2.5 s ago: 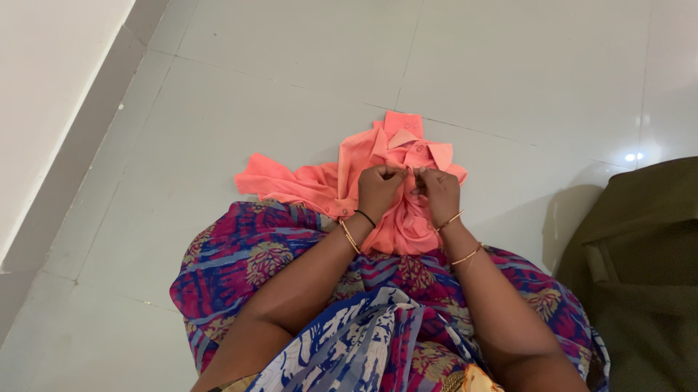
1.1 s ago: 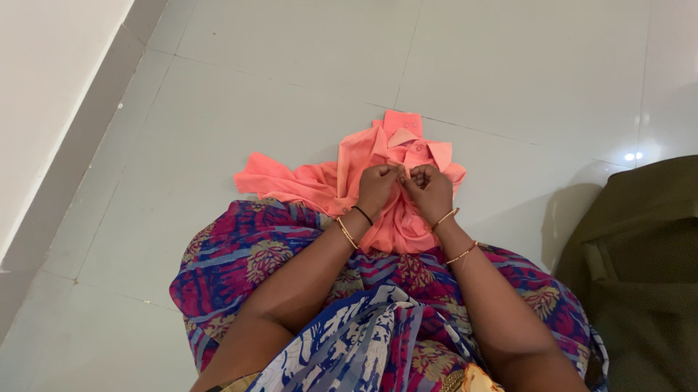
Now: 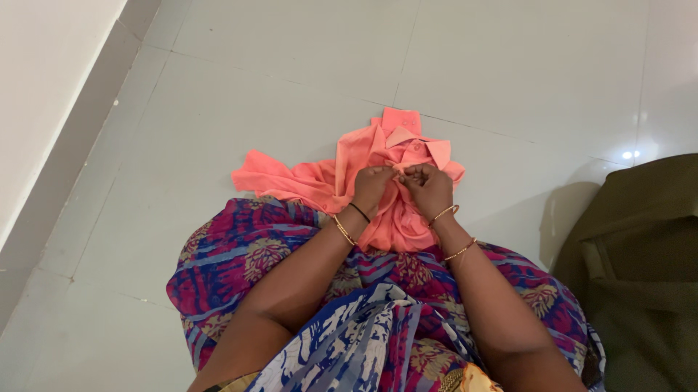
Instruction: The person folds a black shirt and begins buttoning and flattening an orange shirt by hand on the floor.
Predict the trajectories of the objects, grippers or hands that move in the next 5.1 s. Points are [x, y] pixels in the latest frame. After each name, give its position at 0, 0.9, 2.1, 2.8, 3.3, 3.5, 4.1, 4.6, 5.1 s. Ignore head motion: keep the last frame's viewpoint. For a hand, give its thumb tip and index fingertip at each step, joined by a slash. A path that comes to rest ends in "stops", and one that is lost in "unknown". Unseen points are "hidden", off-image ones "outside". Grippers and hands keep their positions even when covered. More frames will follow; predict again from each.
left hand: [392, 170]/[398, 172] [399, 165]/[404, 172] [415, 182]/[406, 193] [403, 166]/[400, 161] [406, 168]/[396, 174] [405, 170]/[399, 168] stops
right hand: [402, 177]/[407, 173] [400, 177]/[406, 174] [439, 180]/[453, 182] [414, 171]/[412, 169] [414, 171]/[414, 174] [412, 173]/[416, 182] [414, 170]/[416, 177] [418, 166]/[419, 174] [413, 170]/[419, 170]

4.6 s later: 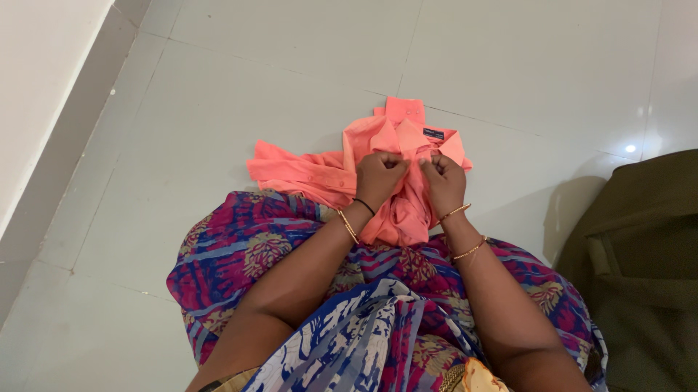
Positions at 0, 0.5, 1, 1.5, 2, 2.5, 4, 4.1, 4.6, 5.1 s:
right hand: [423, 159]/[423, 168] [418, 164]/[423, 163] [418, 164]/[419, 165] [415, 169]/[415, 173] [408, 172]/[411, 168] [409, 172]/[409, 167] [408, 169]/[409, 163] [409, 165]/[408, 163] [420, 163]/[415, 164] [425, 156]/[424, 169]

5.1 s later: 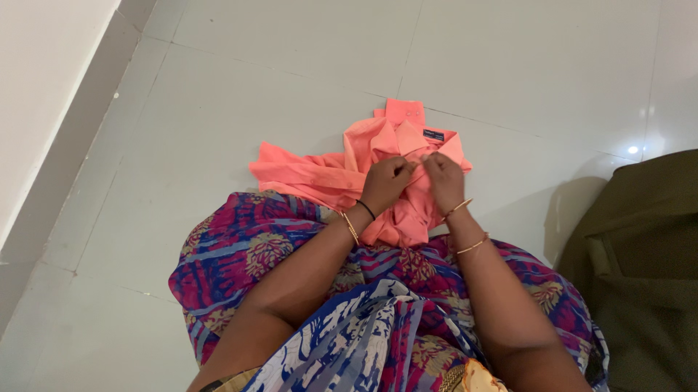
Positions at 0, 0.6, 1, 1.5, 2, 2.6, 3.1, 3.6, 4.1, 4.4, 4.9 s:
orange button-up shirt: [394, 170] [428, 161] [414, 170] [414, 166] [414, 168] [409, 166] [399, 167] [411, 166] [392, 159] [399, 165] [395, 164]
left hand: [414, 165]/[406, 174] [435, 189]/[428, 179] [417, 174]/[406, 172] [399, 170]/[400, 163] [417, 171]/[409, 174] [410, 164]/[407, 171] [391, 146]/[395, 149] [383, 137]/[384, 145] [341, 122]/[346, 117] [389, 141]/[389, 149] [411, 161]/[410, 168]
right hand: [425, 156]/[425, 170] [541, 145]/[534, 126] [479, 160]/[475, 148] [463, 160]/[468, 153] [448, 165]/[463, 174] [418, 176]/[426, 174] [479, 147]/[476, 140] [468, 209]/[498, 202] [493, 168]/[501, 167] [481, 189]/[487, 172] [428, 164]/[434, 165]

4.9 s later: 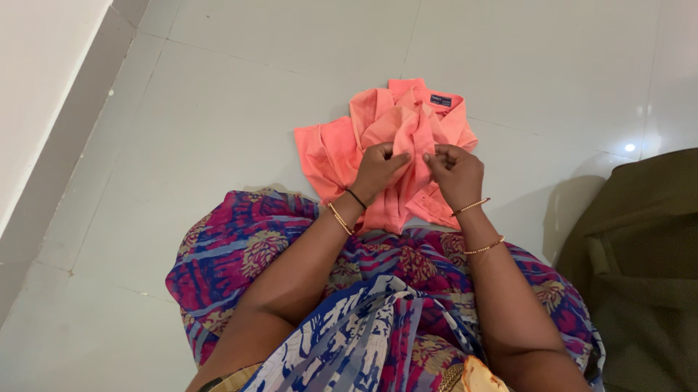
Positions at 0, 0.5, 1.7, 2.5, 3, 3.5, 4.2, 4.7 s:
left hand: [409, 152]/[408, 160] [416, 155]/[410, 163] [413, 157]/[406, 166] [407, 159]/[398, 170] [408, 156]/[399, 169] [406, 157]/[392, 168] [407, 156]/[396, 167] [408, 154]/[402, 164]
right hand: [426, 156]/[432, 156] [432, 158]/[435, 162] [424, 161]/[421, 163] [411, 169]/[416, 164] [414, 167]/[418, 163] [413, 166]/[416, 160] [413, 163]/[415, 160] [421, 154]/[419, 168]

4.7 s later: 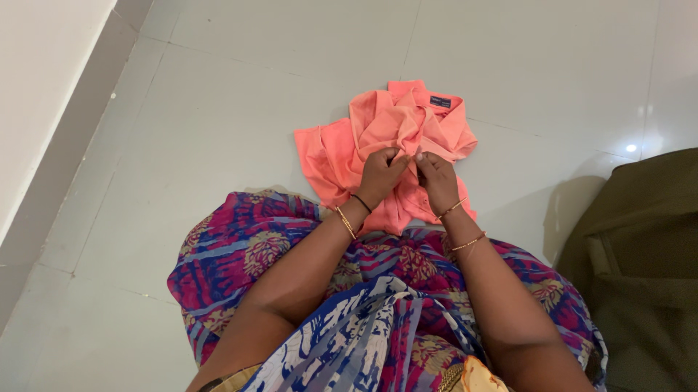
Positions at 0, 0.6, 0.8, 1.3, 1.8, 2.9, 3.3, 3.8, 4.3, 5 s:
left hand: [407, 157]/[401, 167] [417, 166]/[399, 168] [424, 172]/[405, 170] [407, 153]/[393, 163] [415, 159]/[409, 167] [416, 161]/[400, 169] [414, 159]/[400, 168] [413, 156]/[395, 170] [411, 161]/[396, 172] [406, 154]/[398, 173]
right hand: [420, 156]/[417, 170] [448, 143]/[446, 152] [462, 137]/[455, 141] [441, 176]/[456, 179] [423, 166]/[430, 177] [423, 161]/[429, 170] [422, 161]/[426, 168] [428, 161]/[423, 164] [416, 166]/[421, 163] [412, 166]/[413, 158]

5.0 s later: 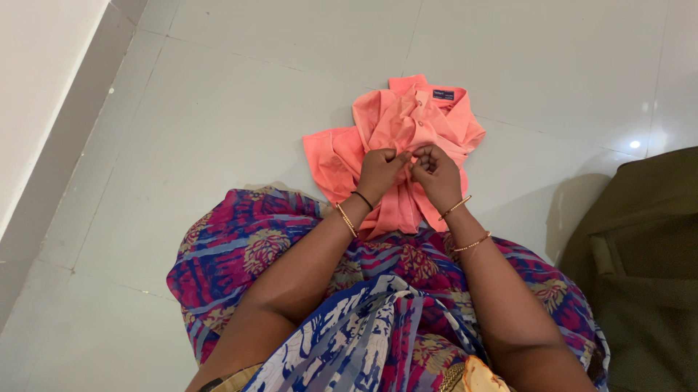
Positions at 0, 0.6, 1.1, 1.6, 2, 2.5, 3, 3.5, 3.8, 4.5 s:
orange button-up shirt: [399, 152] [399, 153] [400, 153] [398, 153] [399, 154] [398, 153] [398, 153] [399, 154] [398, 154] [417, 156]
left hand: [408, 152]/[399, 170] [408, 150]/[393, 168] [410, 153]/[394, 169] [408, 155]/[393, 169] [407, 158]/[393, 166] [406, 155]/[389, 167] [405, 153]/[393, 168] [413, 157]/[395, 169] [409, 153]/[391, 166] [428, 175]/[424, 167]
right hand: [413, 164]/[414, 156] [413, 166]/[415, 158] [415, 163]/[419, 157] [412, 166]/[418, 156] [412, 167]/[416, 161] [410, 165]/[415, 157] [414, 164]/[415, 155] [423, 155]/[418, 160] [415, 161]/[416, 158] [504, 146]/[518, 135]

